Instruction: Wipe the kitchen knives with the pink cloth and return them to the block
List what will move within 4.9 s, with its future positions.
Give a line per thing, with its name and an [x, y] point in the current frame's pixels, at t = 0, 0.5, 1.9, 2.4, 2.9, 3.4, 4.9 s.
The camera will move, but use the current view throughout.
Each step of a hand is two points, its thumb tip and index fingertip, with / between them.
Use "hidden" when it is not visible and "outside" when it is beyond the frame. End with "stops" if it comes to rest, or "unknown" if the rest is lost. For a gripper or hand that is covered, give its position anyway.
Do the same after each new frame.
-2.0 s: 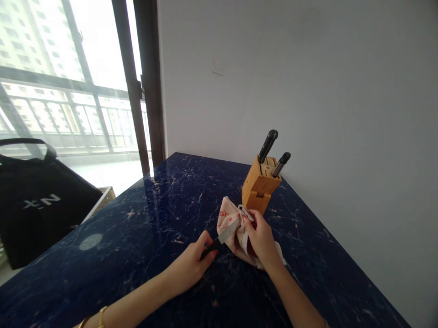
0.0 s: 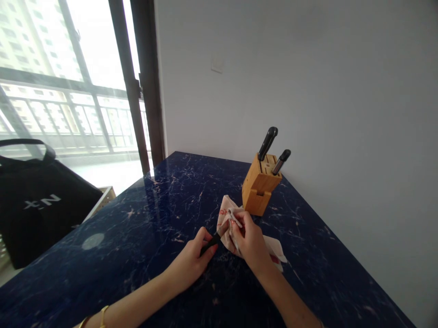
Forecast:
small black-handled kitchen knife: [219, 234] [212, 226] [211, 235] [211, 238] [213, 239] [213, 239] [217, 233]
pink cloth: [237, 231] [239, 230] [249, 233] [249, 234] [250, 234] [250, 235] [241, 228]
left hand: [217, 246]/[212, 248] [213, 236]/[207, 239] [213, 243]/[210, 243] stops
right hand: [235, 221]/[232, 215] [247, 213]/[249, 213] [225, 232]/[224, 230] [223, 238]/[226, 236] [226, 232]/[229, 235] [227, 235]/[227, 236] [236, 226]/[236, 227]

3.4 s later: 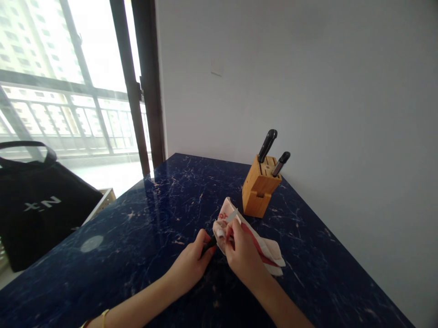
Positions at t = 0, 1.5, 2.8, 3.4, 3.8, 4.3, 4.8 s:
small black-handled kitchen knife: [213, 241] [217, 235] [214, 221] [221, 222] [220, 224] [206, 231] [202, 234]
pink cloth: [250, 237] [241, 230] [249, 233] [248, 233] [240, 232] [241, 234] [236, 234]
left hand: [213, 248]/[212, 246] [214, 247]/[211, 248] [217, 240]/[215, 235] [221, 251]/[217, 247] [209, 228]/[209, 224] [212, 231]/[216, 233] [202, 222]/[204, 222]
right hand: [227, 237]/[228, 238] [236, 227]/[236, 228] [224, 225]/[223, 222] [217, 235]/[227, 231] [219, 236]/[225, 230] [211, 253]/[216, 244] [223, 242]/[228, 238]

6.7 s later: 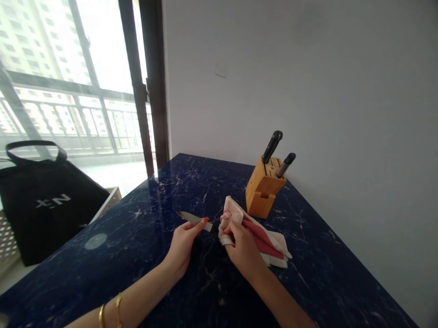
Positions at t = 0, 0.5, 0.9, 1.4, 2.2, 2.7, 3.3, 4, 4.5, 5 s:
pink cloth: [250, 234] [251, 235] [250, 236] [250, 236] [251, 234] [255, 233] [260, 232] [258, 232] [253, 235] [253, 234]
right hand: [224, 233]/[224, 237] [221, 234]/[222, 239] [221, 235]/[221, 239] [222, 231]/[216, 231] [224, 235]/[221, 236] [231, 235]/[228, 240] [241, 232]/[239, 238] [234, 237]/[232, 239] [226, 235]/[224, 238] [229, 233]/[226, 226]

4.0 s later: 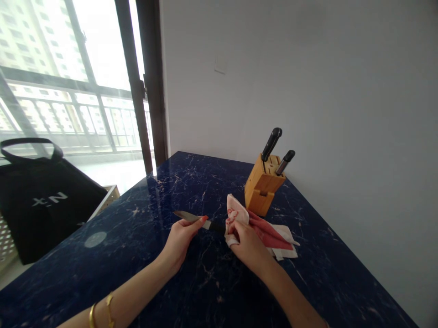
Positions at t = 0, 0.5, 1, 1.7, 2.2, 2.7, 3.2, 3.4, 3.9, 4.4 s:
left hand: [206, 219]/[207, 218] [210, 222]/[212, 221] [206, 219]/[207, 217] [210, 220]/[211, 213] [212, 218]/[211, 238] [207, 219]/[208, 232] [216, 228]/[215, 237] [216, 228]/[216, 237] [217, 230]/[217, 240] [217, 234]/[216, 247]
right hand: [233, 235]/[231, 236] [225, 233]/[223, 235] [228, 231]/[225, 223] [228, 230]/[226, 233] [231, 224]/[228, 229] [229, 227]/[224, 226] [224, 227]/[221, 229] [225, 225]/[226, 232] stops

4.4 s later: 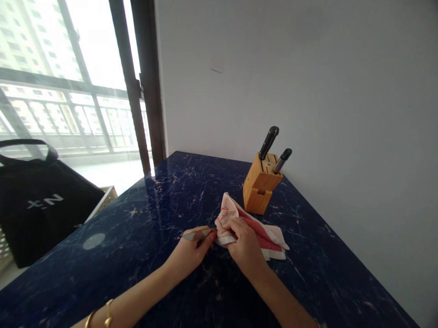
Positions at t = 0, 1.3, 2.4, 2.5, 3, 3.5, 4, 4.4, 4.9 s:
small black-handled kitchen knife: [209, 231] [208, 228] [207, 228] [208, 229] [208, 227] [207, 228] [209, 226] [205, 223] [202, 219]
left hand: [215, 234]/[214, 246] [213, 228]/[215, 236] [214, 230]/[216, 242] [214, 229]/[215, 240] [212, 227]/[212, 236] [213, 229]/[213, 240] [210, 226]/[211, 234] [204, 220]/[204, 232] [201, 216]/[202, 230]
right hand: [223, 227]/[223, 234] [221, 227]/[223, 235] [221, 230]/[220, 236] [221, 230]/[220, 236] [224, 229]/[222, 233] [222, 228]/[220, 233] [235, 228]/[232, 226] [236, 227]/[236, 228] [235, 229]/[235, 229]

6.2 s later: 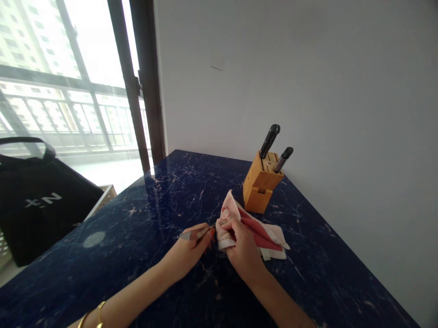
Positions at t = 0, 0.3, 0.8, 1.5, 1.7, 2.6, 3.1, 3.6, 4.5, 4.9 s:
small black-handled kitchen knife: [207, 230] [207, 230] [207, 224] [198, 216] [195, 214] [195, 207] [209, 216] [329, 190] [313, 150] [298, 146]
left hand: [214, 231]/[215, 244] [215, 231]/[212, 245] [207, 222]/[208, 234] [195, 212]/[194, 229] [190, 210]/[189, 227] [190, 209]/[191, 211] [200, 213]/[204, 219] [200, 213]/[209, 241] [199, 214]/[204, 240] [200, 214]/[202, 239]
right hand: [222, 228]/[221, 232] [220, 227]/[221, 232] [225, 225]/[227, 229] [232, 221]/[231, 215] [231, 223]/[230, 221] [229, 236]/[222, 220] [233, 218]/[232, 212] [385, 165]/[380, 168] [339, 119]/[339, 132] [299, 133]/[299, 140]

